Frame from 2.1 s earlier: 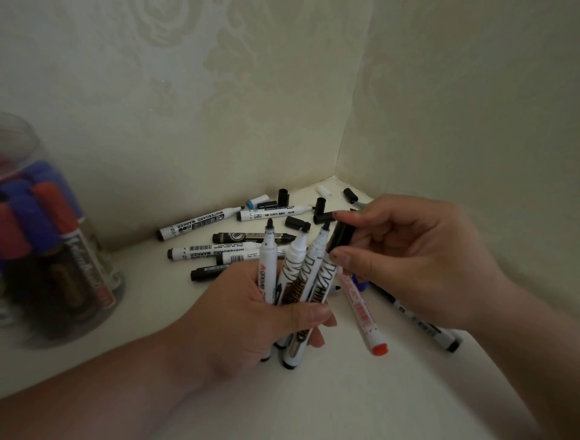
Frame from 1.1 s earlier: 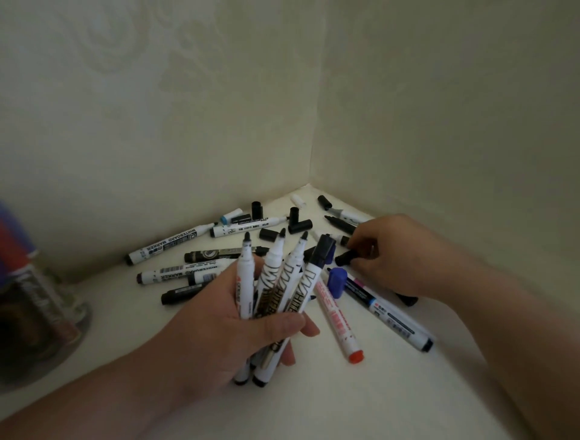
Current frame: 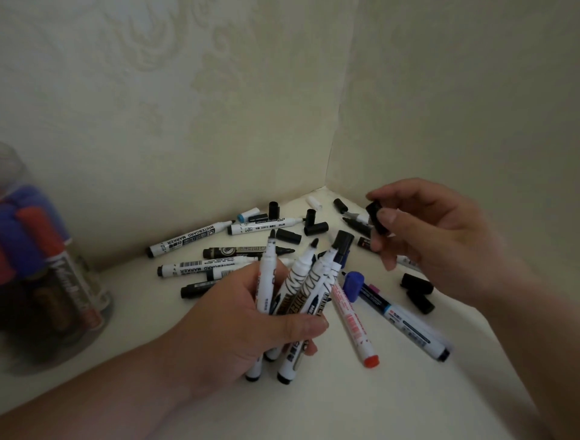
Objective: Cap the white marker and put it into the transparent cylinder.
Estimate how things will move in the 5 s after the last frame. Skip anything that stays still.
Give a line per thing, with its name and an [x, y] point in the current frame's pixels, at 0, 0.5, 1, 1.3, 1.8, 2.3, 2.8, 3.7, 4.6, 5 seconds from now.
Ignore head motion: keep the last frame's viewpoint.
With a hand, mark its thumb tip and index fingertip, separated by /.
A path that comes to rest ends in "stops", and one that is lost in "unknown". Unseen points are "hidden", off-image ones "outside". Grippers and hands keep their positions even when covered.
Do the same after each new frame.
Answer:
white marker with red logo: [265, 295] [263, 293] [265, 291] [267, 293] [267, 293] [257, 289] [262, 289] [258, 284] [259, 295] [260, 294]
white whiteboard marker with zigzag print: [314, 307] [314, 305] [315, 306] [315, 308] [312, 306] [304, 305] [314, 293] [302, 270] [299, 262] [296, 278]
white whiteboard marker with zigzag print: [308, 286] [311, 280] [312, 284] [315, 284] [310, 289] [304, 287] [316, 271] [316, 294] [309, 300] [309, 300]
white whiteboard marker with zigzag print: [289, 290] [288, 289] [290, 290] [293, 291] [294, 291] [286, 290] [283, 274] [277, 275] [286, 289] [284, 291]
black marker cap: [378, 217] [388, 215] [359, 242] [338, 250] [321, 258] [304, 256] [323, 207] [332, 240] [330, 239] [311, 237]
black marker cap: [420, 301] [420, 301] [420, 301] [420, 301] [420, 301] [420, 301] [420, 301] [420, 301] [420, 301] [409, 290]
left hand: [327, 328]/[317, 293] [326, 336]/[316, 293] [324, 334]/[306, 299] [325, 335]/[309, 300] [324, 324]/[311, 302] [316, 317]/[313, 297] [319, 315]/[311, 284] [299, 294]/[306, 280] [323, 315]/[321, 276] [308, 314]/[326, 277]
right hand: [382, 215]/[370, 206] [396, 216]/[388, 205] [380, 224]/[364, 226] [370, 234]/[371, 219] [343, 246]/[346, 237] [326, 251]/[326, 232] [334, 230]/[350, 189] [334, 258]/[332, 232] [410, 285]/[418, 279] [408, 292]/[403, 288]

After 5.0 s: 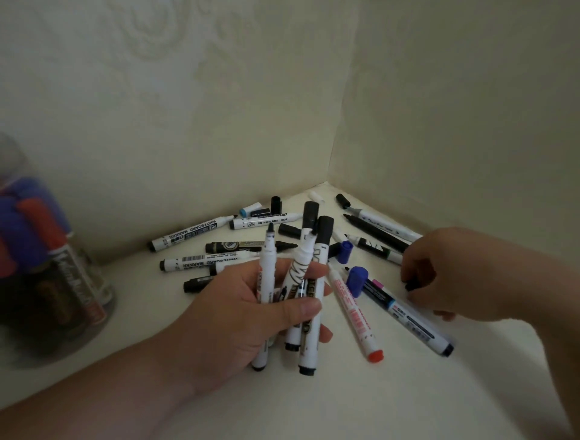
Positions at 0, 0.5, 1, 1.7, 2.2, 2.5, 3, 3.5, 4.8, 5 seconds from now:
white marker with red logo: [266, 289] [268, 291] [268, 291] [276, 295] [277, 296] [272, 293] [263, 288] [269, 294] [271, 296] [280, 308]
white whiteboard marker with zigzag print: [302, 272] [303, 272] [302, 274] [310, 275] [309, 276] [305, 274] [302, 270] [316, 260] [309, 255] [320, 273]
white whiteboard marker with zigzag print: [315, 295] [316, 297] [315, 296] [318, 306] [318, 307] [313, 303] [309, 315] [311, 311] [313, 295] [323, 303]
white whiteboard marker with zigzag print: [290, 286] [296, 286] [297, 283] [302, 291] [301, 288] [298, 284] [287, 282] [293, 277] [292, 259] [304, 266]
black marker cap: [414, 285] [360, 210] [357, 217] [300, 243] [305, 254] [294, 246] [312, 232] [322, 230] [298, 209] [310, 223]
left hand: [314, 308]/[332, 272] [318, 306]/[335, 273] [319, 307]/[335, 275] [321, 311]/[335, 283] [321, 309]/[334, 287] [316, 304]/[328, 282] [310, 302]/[330, 282] [319, 305]/[320, 262] [313, 305]/[331, 285] [317, 317]/[337, 313]
right hand: [412, 288]/[408, 283] [381, 226]/[373, 203] [367, 223]/[364, 201] [363, 229]/[361, 218] [335, 244]/[340, 226] [332, 240]/[323, 234] [300, 261]/[301, 213] [302, 265]/[352, 278] [349, 188]/[360, 200] [310, 201]/[318, 189]

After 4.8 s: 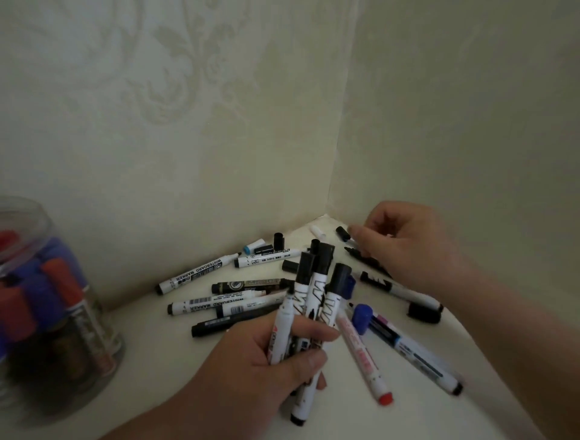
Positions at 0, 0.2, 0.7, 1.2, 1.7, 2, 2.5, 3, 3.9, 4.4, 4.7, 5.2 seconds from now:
white marker with red logo: [279, 343] [288, 353] [284, 337] [283, 338] [293, 338] [286, 337] [271, 340] [340, 280] [315, 326] [318, 323] [327, 336] [314, 321]
white whiteboard marker with zigzag print: [314, 299] [326, 315] [311, 301] [306, 295] [309, 309] [297, 304] [283, 271] [277, 286] [280, 311] [286, 317] [282, 324] [283, 322]
white whiteboard marker with zigzag print: [320, 340] [330, 347] [317, 343] [313, 333] [312, 345] [311, 344] [301, 322] [292, 303] [298, 321] [301, 318] [299, 326] [298, 321]
white whiteboard marker with zigzag print: [298, 304] [310, 309] [299, 285] [291, 287] hidden hidden hidden [260, 287] [263, 325] [269, 321] [267, 330] [270, 324]
black marker cap: [304, 268] [320, 278] [304, 267] [296, 262] hidden hidden hidden hidden hidden hidden hidden hidden
black marker cap: [314, 246] [314, 246] [328, 215] [347, 242] [299, 280] [290, 298] [268, 305] [353, 229] [311, 282] [317, 281] [310, 294] [315, 287]
left hand: [321, 349]/[337, 331] [325, 361]/[345, 358] [318, 345]/[332, 335] [316, 339]/[333, 330] [321, 344]/[341, 332] [316, 340]/[333, 326] [315, 357]/[317, 335] [286, 325]/[269, 315] [311, 319]/[302, 279] [309, 324]/[311, 308] [313, 338]/[317, 308] [321, 335]/[321, 329]
right hand: [348, 228]/[360, 239] [311, 237]/[319, 225] [329, 210]/[334, 215] [361, 236]/[361, 235] [314, 274]/[311, 273] [307, 299]/[299, 280] [268, 324]/[270, 292] [348, 242]/[364, 205] [313, 296]/[322, 251] [317, 302]/[317, 263] [309, 309]/[308, 260] [302, 303]/[317, 262]

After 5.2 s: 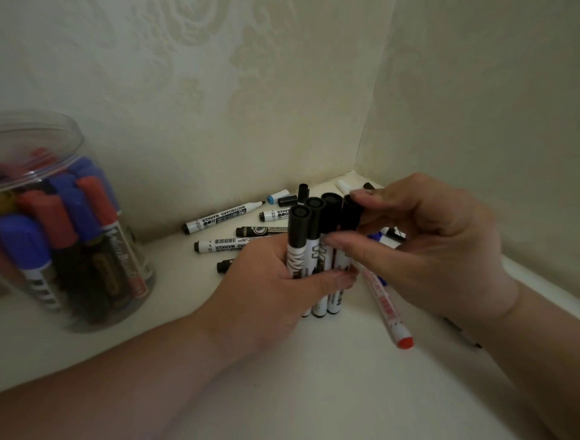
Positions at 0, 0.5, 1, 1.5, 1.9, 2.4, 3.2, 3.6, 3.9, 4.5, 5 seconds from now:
white marker with red logo: [342, 259] [343, 257] [351, 262] [354, 254] hidden hidden hidden hidden hidden hidden hidden
white whiteboard marker with zigzag print: [310, 257] [310, 256] [316, 262] [330, 257] [262, 242] outside [164, 89] [300, 122] [314, 177] [284, 201] [311, 198]
white whiteboard marker with zigzag print: [325, 257] [326, 256] [333, 262] [342, 256] hidden hidden hidden hidden hidden hidden hidden
white whiteboard marker with zigzag print: [295, 261] [292, 259] [302, 265] [312, 259] [223, 153] outside [151, 80] [289, 115] [308, 167] [283, 190] [305, 187]
transparent cylinder jar of markers: [68, 222] [68, 222] [68, 222] [68, 222] [68, 222] [68, 222] [137, 253] [172, 252] [169, 244] [164, 265] [170, 266]
left hand: [346, 274]/[347, 269] [348, 275]/[350, 263] [353, 279]/[366, 266] [349, 302]/[357, 290] unknown
right hand: [332, 236]/[351, 196] [332, 244]/[361, 200] [323, 250]/[328, 166] [312, 270]/[326, 187] [206, 241]/[224, 182] unknown

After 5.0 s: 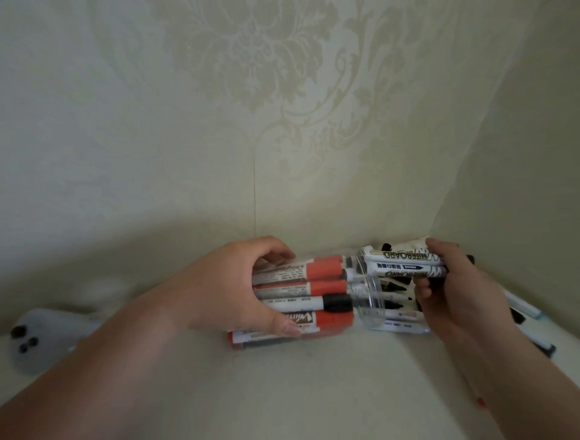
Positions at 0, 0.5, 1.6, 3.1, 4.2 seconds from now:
white marker with red logo: hidden hidden hidden [332, 267] [284, 260]
white whiteboard marker with zigzag print: [412, 263] [393, 274] [328, 237] [301, 221] [321, 239]
white whiteboard marker with zigzag print: [408, 254] [393, 267] [328, 229] [292, 216] hidden
transparent cylinder jar of markers: [304, 295] [288, 293] [273, 288] stops
left hand: [298, 335]/[297, 260] [285, 329]/[290, 258] [318, 252]/[325, 222] [294, 230]/[302, 196] [309, 248]/[325, 222]
right hand: [423, 238]/[428, 252] [402, 257]/[398, 264] [353, 194]/[337, 224] [367, 271]/[359, 263] [355, 246]/[354, 227]

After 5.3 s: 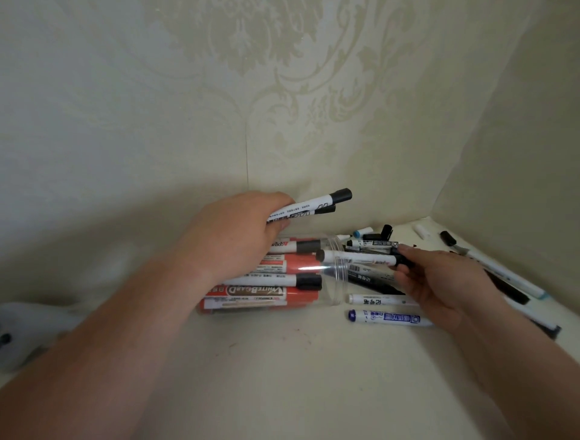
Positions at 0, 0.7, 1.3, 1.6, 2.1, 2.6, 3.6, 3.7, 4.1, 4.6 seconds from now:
white whiteboard marker with zigzag print: [295, 209] [291, 205] [289, 204] [297, 205] [321, 215] [322, 226] [310, 200] [322, 206] [440, 402] [419, 322]
white whiteboard marker with zigzag print: [367, 259] [364, 252] [322, 254] [287, 253] [297, 269] stops
white whiteboard marker with zigzag print: [290, 216] [284, 212] [282, 212] [288, 214] [309, 224] [317, 235] [370, 248] [367, 248] [372, 247] [454, 197]
uncapped blue-tipped marker: [391, 318] [391, 318] [391, 318] [391, 318] [391, 318] [391, 318] [391, 318] [391, 318] outside [388, 302]
left hand: [287, 211]/[296, 212] [284, 205]/[295, 205] [283, 206]/[292, 208] [291, 210]/[299, 212] [306, 224]/[324, 209] [310, 234]/[330, 216] [311, 211]/[292, 232] [319, 215]/[293, 234] outside/[378, 410] [373, 324]/[378, 323]
right hand: [394, 246]/[393, 248] [397, 243]/[399, 245] [370, 253]/[376, 259] [344, 288]/[328, 258] [375, 233]/[374, 212] [376, 234]/[374, 222] [404, 245]/[402, 247] [404, 243]/[401, 247] [408, 244]/[406, 248] [496, 211]/[488, 214]

